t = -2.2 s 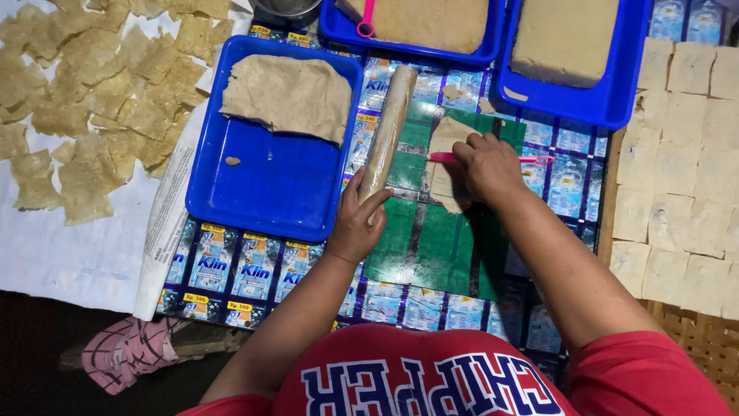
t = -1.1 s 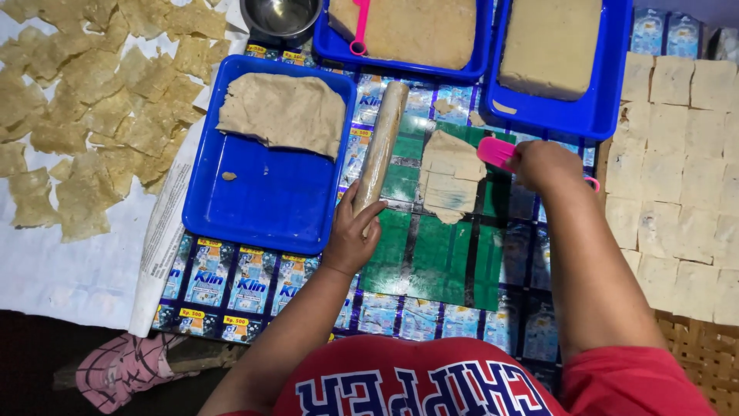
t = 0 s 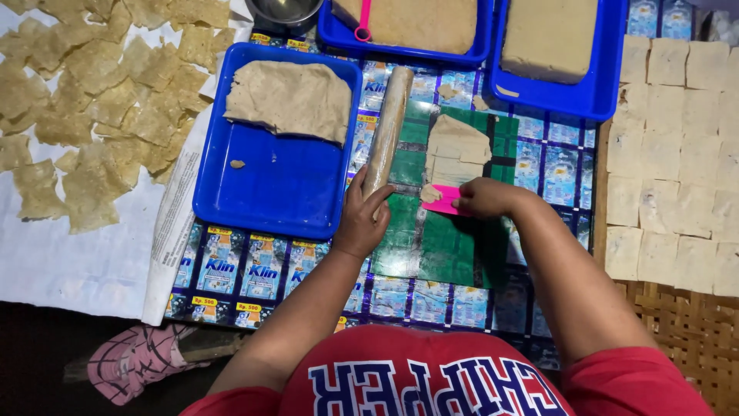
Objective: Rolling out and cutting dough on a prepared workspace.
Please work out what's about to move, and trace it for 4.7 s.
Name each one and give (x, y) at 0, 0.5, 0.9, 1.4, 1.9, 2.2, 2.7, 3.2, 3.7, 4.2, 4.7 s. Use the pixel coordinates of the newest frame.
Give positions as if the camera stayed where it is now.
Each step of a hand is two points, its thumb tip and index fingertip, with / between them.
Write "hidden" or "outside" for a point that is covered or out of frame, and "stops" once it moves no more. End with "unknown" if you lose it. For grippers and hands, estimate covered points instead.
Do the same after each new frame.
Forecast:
plastic-wrapped rolling pin: (387, 139) (387, 139) (387, 139) (387, 139) (387, 139) (373, 137) (367, 136) (372, 133) stops
pink plastic spatula: (462, 202) (492, 146) (490, 172) (494, 143) (502, 202) (493, 206) (475, 206) (470, 201) (472, 192) (497, 196) (505, 194)
thin dough square: hidden hidden hidden hidden (451, 175) (451, 175) (451, 175) (456, 176) (447, 179) (424, 169) (434, 189)
left hand: (385, 203)/(395, 187) (386, 201)/(396, 187) (385, 201)/(397, 186) (384, 202)/(396, 187) (383, 201)/(394, 183) (380, 205)/(389, 182) (390, 186)/(389, 172) (445, 160)/(451, 168) (452, 175)/(446, 171) (415, 160)/(411, 154) (440, 181)/(444, 170)
right hand: (462, 206)/(468, 212) (495, 153)/(489, 134) (496, 187)/(499, 180) (500, 152)/(489, 130) (487, 208)/(488, 220) (483, 209)/(476, 226) (474, 209)/(461, 216) (464, 215)/(468, 215) (464, 223)/(481, 194) (479, 221)/(498, 200) (474, 175)/(443, 171)

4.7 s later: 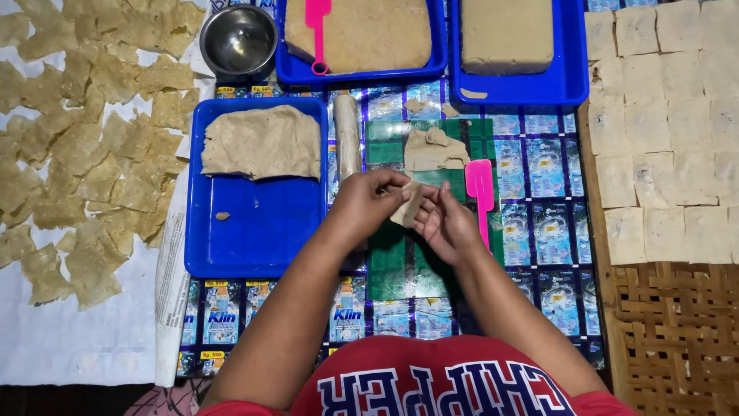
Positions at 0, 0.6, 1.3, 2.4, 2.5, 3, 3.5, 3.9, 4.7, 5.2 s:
pink plastic spatula: (483, 202) (483, 202) (483, 202) (483, 202) (483, 202) (483, 202) (475, 189) (432, 215) (471, 197) (460, 159)
thin dough square: (408, 205) (556, 226) outside outside outside outside hidden hidden hidden hidden
left hand: (407, 198)/(410, 186) (541, 206)/(542, 194) outside outside outside (504, 239)/(523, 225) (354, 232)/(359, 209) (349, 232)/(356, 210) (351, 233)/(359, 214) (351, 235)/(359, 215)
right hand: (446, 183)/(417, 185) (609, 232)/(590, 216) outside outside outside (666, 247)/(678, 227) (474, 216)/(481, 191) (458, 235)/(437, 203) (470, 208)/(472, 199) (462, 169)/(459, 162)

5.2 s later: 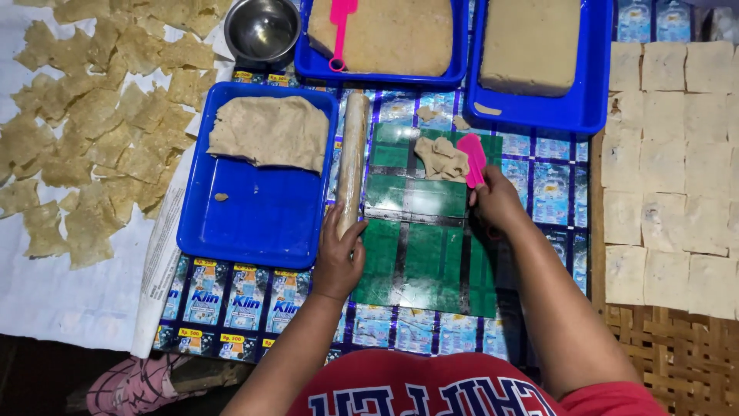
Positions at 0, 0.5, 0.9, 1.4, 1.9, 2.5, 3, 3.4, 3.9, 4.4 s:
plastic-wrapped rolling pin: (351, 168) (351, 168) (351, 168) (366, 154) (443, 175) (438, 169) (443, 169) (445, 179) (448, 200) (478, 179)
pink plastic spatula: (476, 177) (469, 146) (449, 175) (506, 177) (546, 220) stops
flattened piece of dough: (442, 159) (440, 156) (431, 171) (460, 168) stops
left hand: (357, 239)/(367, 222) (357, 237)/(369, 219) (361, 233)/(370, 214) (376, 214)/(350, 175) (401, 217)/(400, 178) (423, 154)/(411, 154) (409, 148)/(407, 109) (420, 159)/(422, 134) (464, 155)/(484, 125) (464, 128)/(459, 95)
right hand: (476, 187)/(475, 180) (476, 149)/(473, 152) (471, 184)/(447, 171) (515, 208)/(504, 178) (558, 166)/(550, 151) (487, 140)/(490, 107) (475, 115)/(494, 80) (471, 166)/(484, 132) (449, 234)/(479, 204) (513, 210)/(518, 174)

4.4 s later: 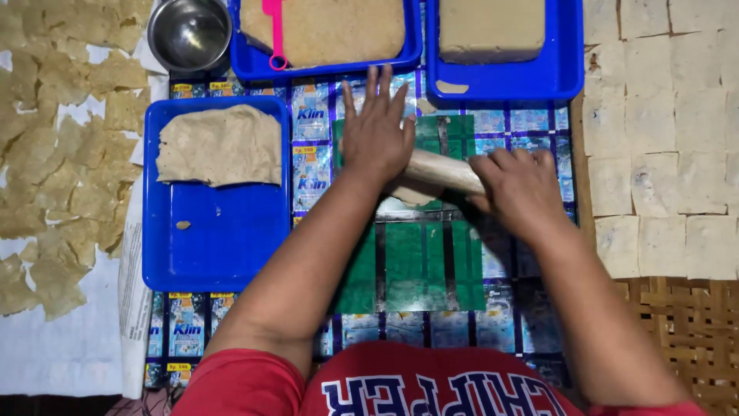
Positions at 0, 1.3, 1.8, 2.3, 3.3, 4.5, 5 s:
plastic-wrapped rolling pin: (436, 170) (400, 214) (393, 251) (441, 226) (391, 180) (397, 227) (401, 176)
left hand: (411, 118)/(402, 81) (371, 207)/(367, 177) (374, 242)/(373, 209) (458, 185)/(461, 151) (352, 148)/(341, 118) (364, 235)/(353, 202) (360, 138)/(344, 106)
right hand: (476, 199)/(475, 160) (427, 208)/(438, 169) (436, 278)/(441, 245) (461, 261)/(492, 236) (415, 151)/(424, 114) (431, 245)/(448, 208) (436, 140)/(444, 103)

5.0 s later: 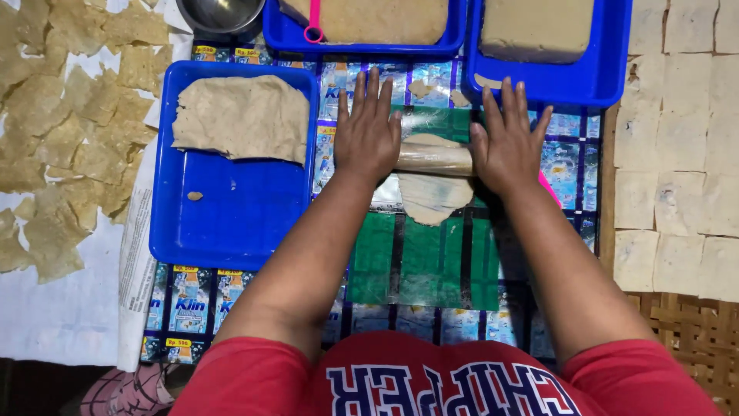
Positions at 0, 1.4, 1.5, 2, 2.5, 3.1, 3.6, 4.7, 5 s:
plastic-wrapped rolling pin: (434, 159) (423, 195) (421, 197) (369, 168) (347, 165) stops
pink plastic spatula: (548, 190) (548, 190) (548, 190) (537, 204) (472, 251) (465, 229) (475, 189) (480, 207) (440, 207)
left hand: (398, 115)/(385, 79) (393, 179)/(391, 151) (406, 212)/(391, 169) (361, 220)/(333, 198) (358, 244)/(360, 218) stops
right hand: (475, 126)/(488, 90) (457, 187)/(469, 152) (457, 195)/(467, 161) (535, 225)/(540, 193) (466, 260)/(479, 254) (460, 238)/(476, 226) (470, 196)/(484, 190) (481, 215)/(482, 214) (436, 215)/(440, 214)

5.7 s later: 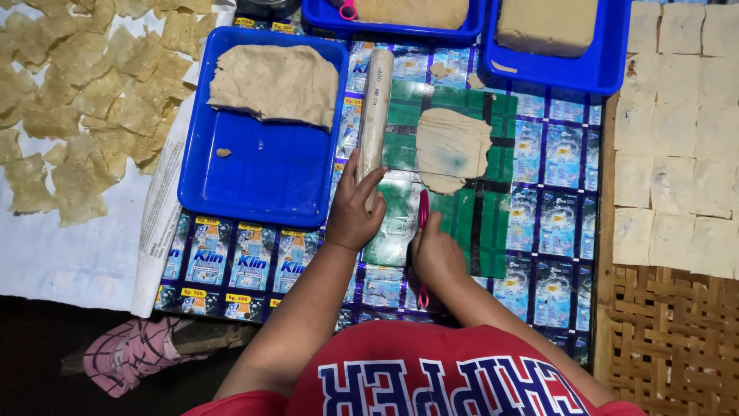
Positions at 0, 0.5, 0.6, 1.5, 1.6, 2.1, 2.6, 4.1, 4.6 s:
pink plastic spatula: (423, 231) (424, 196) (424, 190) (540, 169) (539, 160) (531, 143) (509, 137) (516, 129) (489, 194)
right hand: (420, 235)/(429, 227) (424, 198)/(433, 190) (424, 189)/(433, 182) (530, 170)/(533, 172) (530, 161)/(534, 161) (518, 142)/(525, 147) (494, 136)/(501, 140) (514, 128)/(519, 127) (482, 192)/(486, 197)

